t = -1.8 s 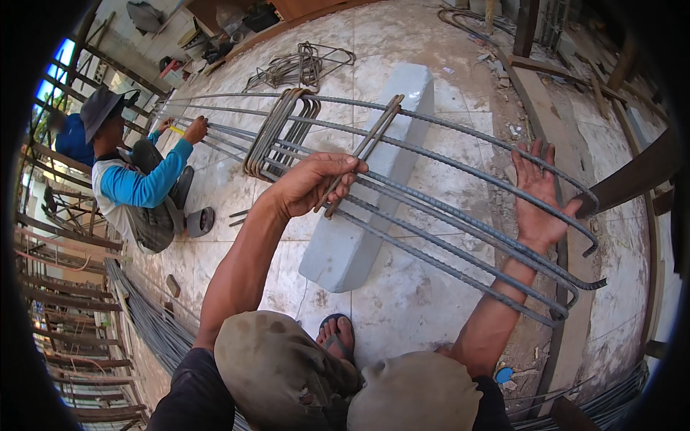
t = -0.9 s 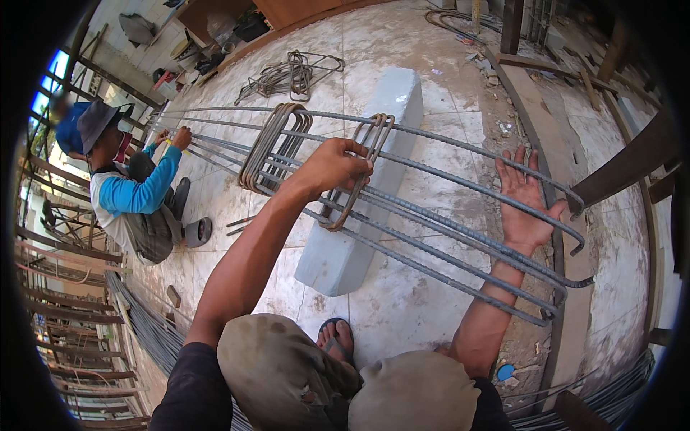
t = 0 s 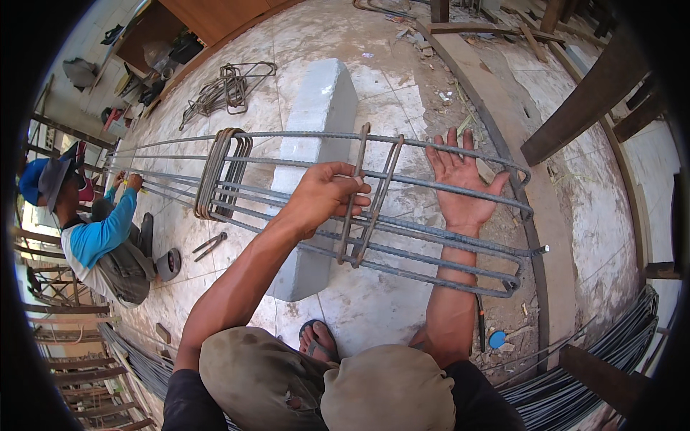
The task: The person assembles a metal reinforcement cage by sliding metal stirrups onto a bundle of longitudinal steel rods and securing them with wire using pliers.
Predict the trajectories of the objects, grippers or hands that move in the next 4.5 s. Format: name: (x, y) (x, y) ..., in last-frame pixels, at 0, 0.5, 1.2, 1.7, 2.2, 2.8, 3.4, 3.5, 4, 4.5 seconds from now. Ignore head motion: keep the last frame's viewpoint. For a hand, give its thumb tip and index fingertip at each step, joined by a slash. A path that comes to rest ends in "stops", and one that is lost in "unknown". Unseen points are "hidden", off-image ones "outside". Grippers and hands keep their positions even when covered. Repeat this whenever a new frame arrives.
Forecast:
rusty rectangular steel stirrup: (378, 201) (378, 203) (378, 203) (378, 203) (382, 199) (427, 210) stops
rusty rectangular steel stirrup: (354, 194) (333, 193) (322, 190) stops
left hand: (360, 179)/(362, 178) (332, 179)/(335, 179) (322, 182)/(316, 172) (372, 191)/(359, 181) (394, 195)/(388, 189) (431, 201)/(423, 194) (430, 204)/(424, 196) (430, 206)/(424, 197) (418, 191)/(409, 181) (214, 170)/(206, 166)
right hand: (516, 172)/(465, 129) (511, 176)/(463, 134) (481, 209)/(448, 201) (406, 306)/(400, 309) (408, 320)/(404, 320) (416, 312)/(410, 311) (408, 310)/(405, 310) (407, 311)/(402, 311) (406, 308)/(404, 307) (419, 305)/(416, 307)

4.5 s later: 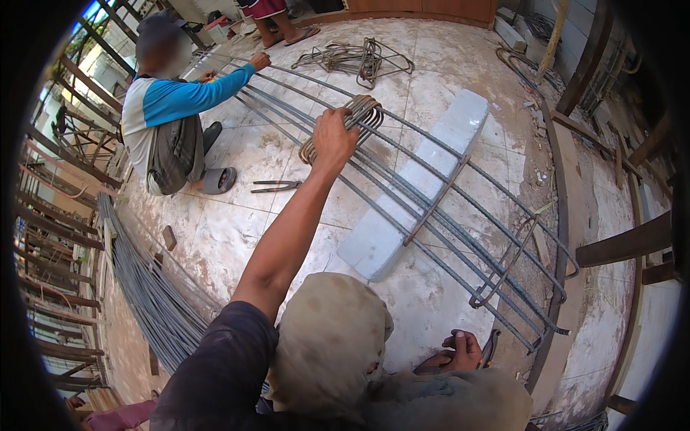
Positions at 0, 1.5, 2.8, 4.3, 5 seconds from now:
rusty rectangular steel stirrup: (437, 200) (438, 199) (447, 204) (452, 211) (452, 212)
left hand: (357, 124)/(349, 115) (435, 195)/(433, 184) (445, 208)/(443, 198) (456, 214)/(453, 202) (449, 217)/(448, 204)
right hand: (460, 333)/(454, 334) (452, 330)/(446, 331) (449, 335)/(443, 337) (434, 338)/(432, 340) (421, 342)/(428, 345)

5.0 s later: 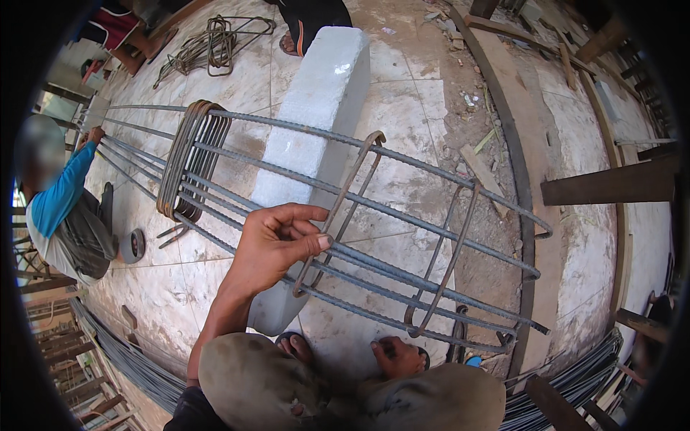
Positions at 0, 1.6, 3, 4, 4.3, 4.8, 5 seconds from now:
rusty rectangular steel stirrup: (340, 214) (384, 231) (356, 228) (347, 239) stops
left hand: (326, 241)/(322, 216) (381, 269)/(379, 244) (367, 254)/(364, 228) (183, 184)/(178, 178) (184, 180)/(181, 175) (189, 183)/(184, 179) (198, 230)/(189, 215)

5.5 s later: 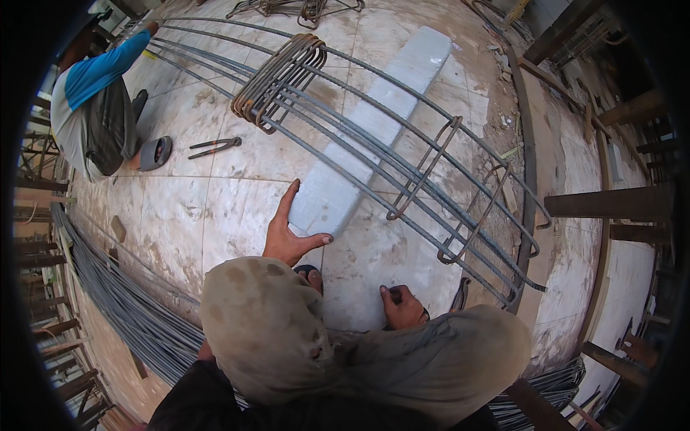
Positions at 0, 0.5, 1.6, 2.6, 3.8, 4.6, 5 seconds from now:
left hand: (333, 241)/(297, 182) (332, 242)/(300, 184) (337, 249)/(281, 186) (426, 180)/(419, 155) (492, 210)/(476, 193) (492, 201)/(478, 201) (492, 200)/(477, 199)

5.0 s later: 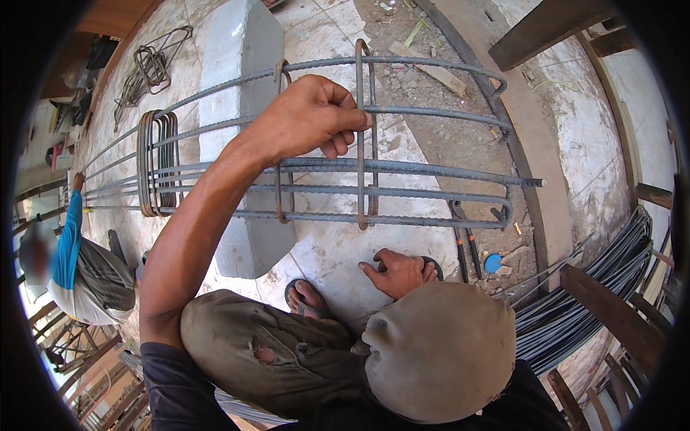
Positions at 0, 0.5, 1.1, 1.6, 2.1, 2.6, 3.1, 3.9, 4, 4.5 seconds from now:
rusty rectangular steel stirrup: (367, 135) (371, 138) (371, 150) (371, 150) (371, 150) (371, 150) (371, 150) (371, 150) (363, 150) (355, 155)
thin tie wire: hidden hidden hidden hidden (259, 257) (236, 263) (319, 236) (347, 203) (352, 207) (352, 194)
left hand: (372, 121)/(354, 134) (379, 124)/(362, 138) (214, 68)/(207, 72) (213, 323)/(208, 321) (268, 282)/(264, 279) (229, 305)/(239, 285) (309, 276)/(321, 259) (343, 231)/(350, 218) (345, 234)/(351, 221) (346, 225)/(349, 213)
right hand: (368, 266)/(383, 261) (366, 266)/(381, 261) (372, 259)/(387, 252) (392, 246)/(397, 240) (392, 251)/(396, 245) (428, 258)/(431, 253) (511, 271)/(506, 272) (347, 216)/(341, 176) (347, 215)/(345, 179) (335, 217)/(340, 183)

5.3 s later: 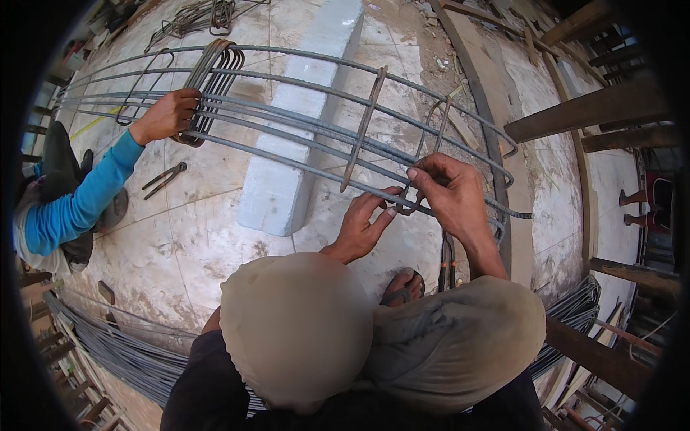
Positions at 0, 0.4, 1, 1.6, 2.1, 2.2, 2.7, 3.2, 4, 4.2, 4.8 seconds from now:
thin tie wire: (408, 187) (426, 202) (422, 221) (413, 213) (415, 209) (421, 209) (420, 209) (419, 207) (427, 210) (424, 214) (416, 214)
left hand: (389, 209)/(393, 192) (413, 219)/(410, 199) (409, 216)/(406, 210) (407, 213)/(404, 206) (413, 214)/(408, 207) (413, 214)/(410, 206) (415, 216)/(408, 207) (413, 214)/(408, 204) (415, 214)/(409, 204) (413, 214)/(408, 205) (406, 221)/(408, 207)
right hand: (412, 174)/(414, 175) (438, 194)/(437, 192) (438, 239)/(434, 232) (422, 209)/(417, 206) (431, 201)/(427, 196) (432, 205)/(429, 195) (433, 212)/(437, 203) (445, 238)/(464, 205) (440, 212)/(440, 209) (430, 221)/(430, 221) (422, 225)/(423, 225)

